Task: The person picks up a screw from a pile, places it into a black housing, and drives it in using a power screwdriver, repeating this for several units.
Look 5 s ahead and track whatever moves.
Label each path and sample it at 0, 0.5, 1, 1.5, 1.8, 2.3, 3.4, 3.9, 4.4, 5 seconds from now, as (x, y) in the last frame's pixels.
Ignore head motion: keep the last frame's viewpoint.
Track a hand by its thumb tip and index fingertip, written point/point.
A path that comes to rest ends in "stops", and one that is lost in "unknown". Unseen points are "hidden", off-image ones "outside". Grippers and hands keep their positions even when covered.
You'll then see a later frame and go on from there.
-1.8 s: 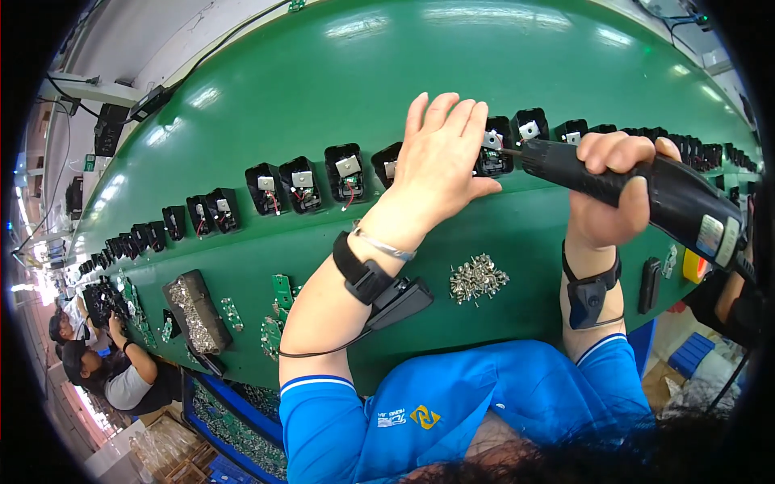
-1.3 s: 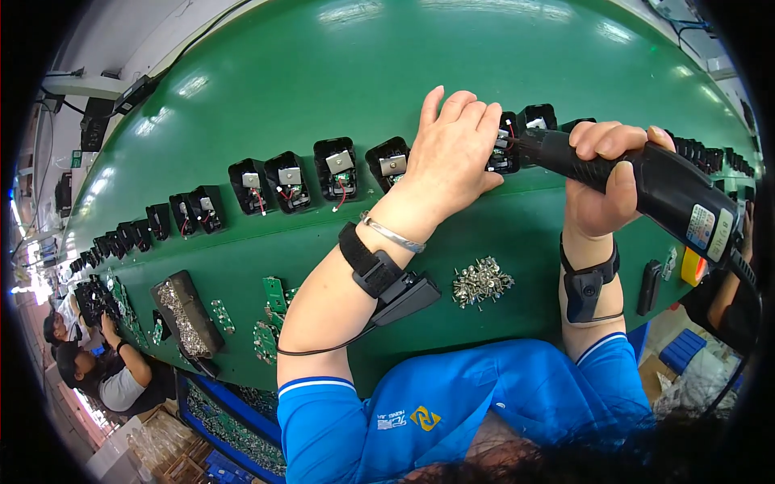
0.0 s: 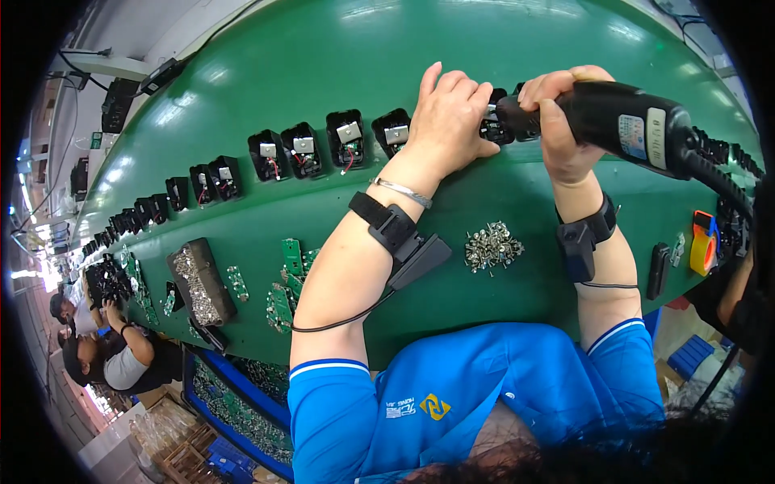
black power screwdriver: (599, 119) (611, 119) (675, 246) (684, 261) (687, 268) (690, 256) (632, 135) (622, 134) (611, 134) (582, 131)
small silver screw: hidden hidden hidden (510, 219) (554, 234) (566, 223) (521, 109) (511, 110) (502, 113) hidden
left hand: (487, 143)/(492, 89) (482, 144)/(487, 89) (467, 242)/(478, 229) (501, 223)/(502, 215) (522, 225)/(530, 225) (541, 220)/(541, 216) (513, 143)/(515, 92) (507, 144)/(507, 93) (500, 145)/(500, 96) (488, 142)/(492, 96)
right hand: (543, 99)/(571, 68) (571, 103)/(597, 63) (676, 258)/(694, 201) (707, 292)/(725, 223) (712, 309)/(730, 231) (711, 299)/(731, 219) (617, 119)/(638, 85) (598, 117)/(630, 86) (588, 118)/(620, 88) (537, 118)/(561, 91)

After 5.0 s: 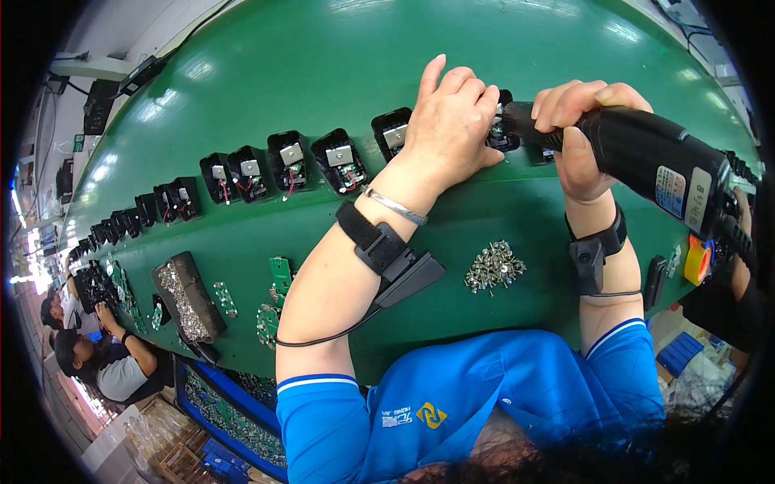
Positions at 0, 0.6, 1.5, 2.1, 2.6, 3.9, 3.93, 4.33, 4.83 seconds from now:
black power screwdriver: (624, 150) (624, 126) (695, 271) (716, 282) (722, 289) hidden hidden (683, 176) (661, 175)
small silver screw: hidden hidden hidden (556, 227) (619, 249) hidden hidden (576, 133) hidden
left hand: (490, 148)/(498, 94) (489, 149)/(491, 90) (500, 256)/(502, 248) (547, 228)/(547, 221) (576, 227)/(580, 235) (561, 168)/(571, 105) (561, 167)/(570, 106) (547, 167)/(556, 108) (529, 165)/(538, 109)
right hand: (566, 127)/(599, 94) (559, 115)/(594, 64) (685, 283)/(704, 227) (735, 309)/(750, 243) (735, 331)/(756, 255) unknown

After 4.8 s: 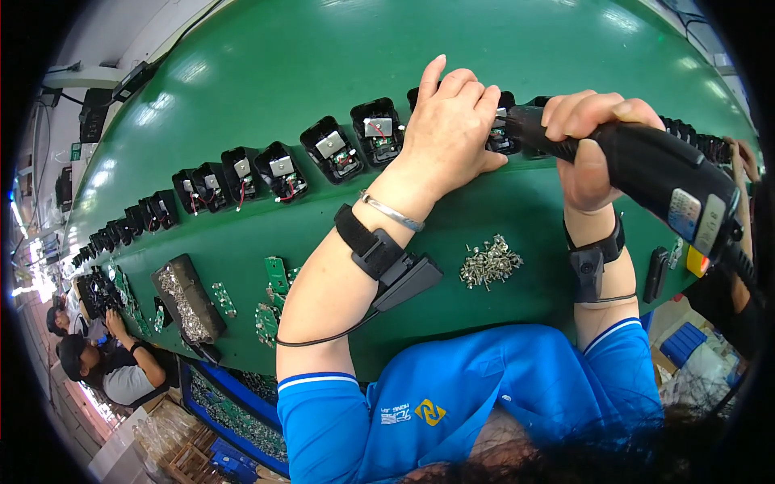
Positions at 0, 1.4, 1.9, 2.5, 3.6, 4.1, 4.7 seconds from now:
black power screwdriver: (630, 159) (707, 265) (706, 241) (712, 240) (723, 252) (737, 278) (737, 279)
left hand: (494, 154)/(499, 93) (519, 241)/(528, 230) (534, 245)/(538, 235) (547, 248)/(547, 243) (577, 234)/(579, 227) (592, 231)/(591, 218) (597, 229)/(602, 222)
right hand: (583, 145)/(625, 104) (699, 275)/(717, 223) (683, 228)/(704, 197) (691, 230)/(715, 200) (725, 250)/(734, 206) unknown

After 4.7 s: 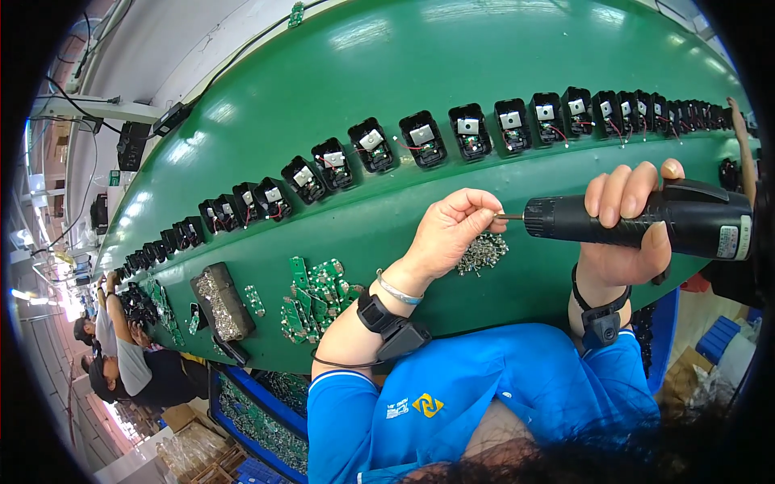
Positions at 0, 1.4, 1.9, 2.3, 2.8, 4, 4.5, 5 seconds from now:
black power screwdriver: (639, 220) (640, 184) (577, 108) (562, 105) (562, 107) (639, 184) (656, 197) (659, 201)
small silver screw: (498, 217) (499, 177) (454, 120) (454, 115) hidden hidden hidden hidden
small silver screw: hidden hidden hidden hidden hidden hidden (495, 205) (535, 196)
left hand: (489, 213)/(497, 207) (494, 183)/(497, 165) (471, 163)/(462, 106) (477, 160)/(470, 105) (479, 162)/(475, 106) (472, 237)/(480, 221) (493, 214)/(491, 205) (516, 197)/(526, 203)
right hand: (665, 237)/(672, 153) (670, 198)/(671, 125) (567, 108)/(580, 57) (548, 108)/(563, 59) (540, 109)/(563, 58) (641, 190)/(647, 137) (677, 211)/(681, 151) (693, 222)/(692, 153)

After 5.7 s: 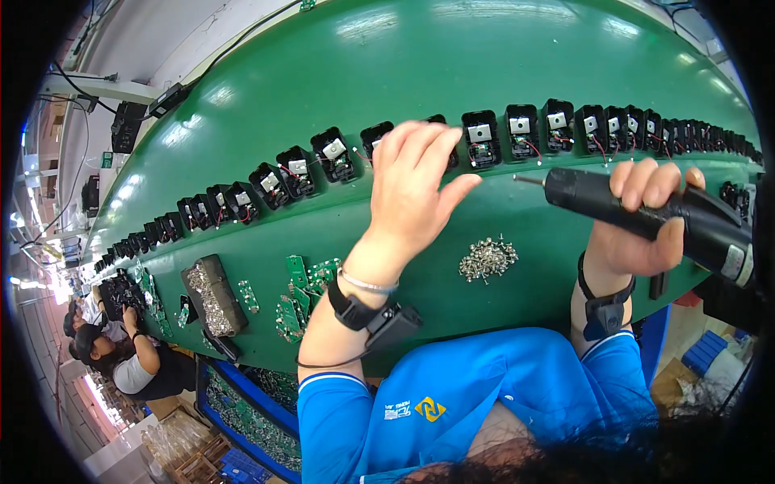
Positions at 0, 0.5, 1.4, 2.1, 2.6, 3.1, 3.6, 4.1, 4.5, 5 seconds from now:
black power screwdriver: (656, 213) (599, 138) (543, 141) (535, 135) (635, 233) (650, 242) (656, 247) (658, 248) (655, 223) (638, 188)
small silver screw: (515, 178) (469, 129) hidden hidden hidden hidden hidden hidden hidden hidden
small silver screw: hidden hidden hidden hidden hidden (484, 227) (529, 216) (533, 219) (532, 201) (514, 173)
left hand: (474, 182)/(464, 134) (481, 169)/(475, 112) (472, 170)/(465, 122) (464, 166)/(461, 118) (466, 242)/(471, 234) (480, 236)/(478, 231) (508, 208)/(517, 213) (516, 208)/(525, 222) (519, 193)/(524, 207) (509, 169)/(519, 179)
right hand: (679, 239)/(693, 168) (593, 140)/(607, 87) (520, 145)/(540, 101) (482, 134)/(500, 92) (627, 238)/(646, 186) (649, 255)/(667, 198) (681, 280)/(697, 208) (679, 286)/(698, 211) (685, 259)/(697, 183) (677, 213)/(680, 143)

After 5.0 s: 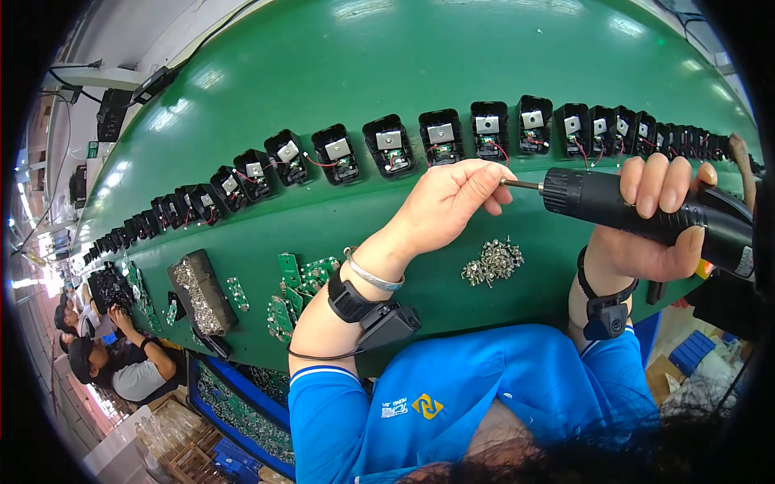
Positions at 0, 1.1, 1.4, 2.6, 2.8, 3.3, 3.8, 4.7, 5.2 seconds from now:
black power screwdriver: (656, 213) (589, 149) (572, 146) (557, 143) (549, 143) (525, 134) (649, 206) (680, 239) (679, 244)
small silver screw: (504, 181) (464, 130) (455, 129) hidden hidden hidden hidden hidden hidden
small silver screw: hidden hidden hidden hidden hidden hidden hidden (531, 201) (556, 203)
left hand: (499, 174)/(511, 184) (469, 164)/(469, 108) unknown
right hand: (698, 252)/(710, 165) (582, 152)/(605, 97) (563, 146)/(584, 93) (542, 144)/(574, 90) (536, 147)/(561, 95) (494, 134)/(515, 97) (657, 214)/(673, 157) (706, 270)/(720, 203) (700, 285)/(721, 205)

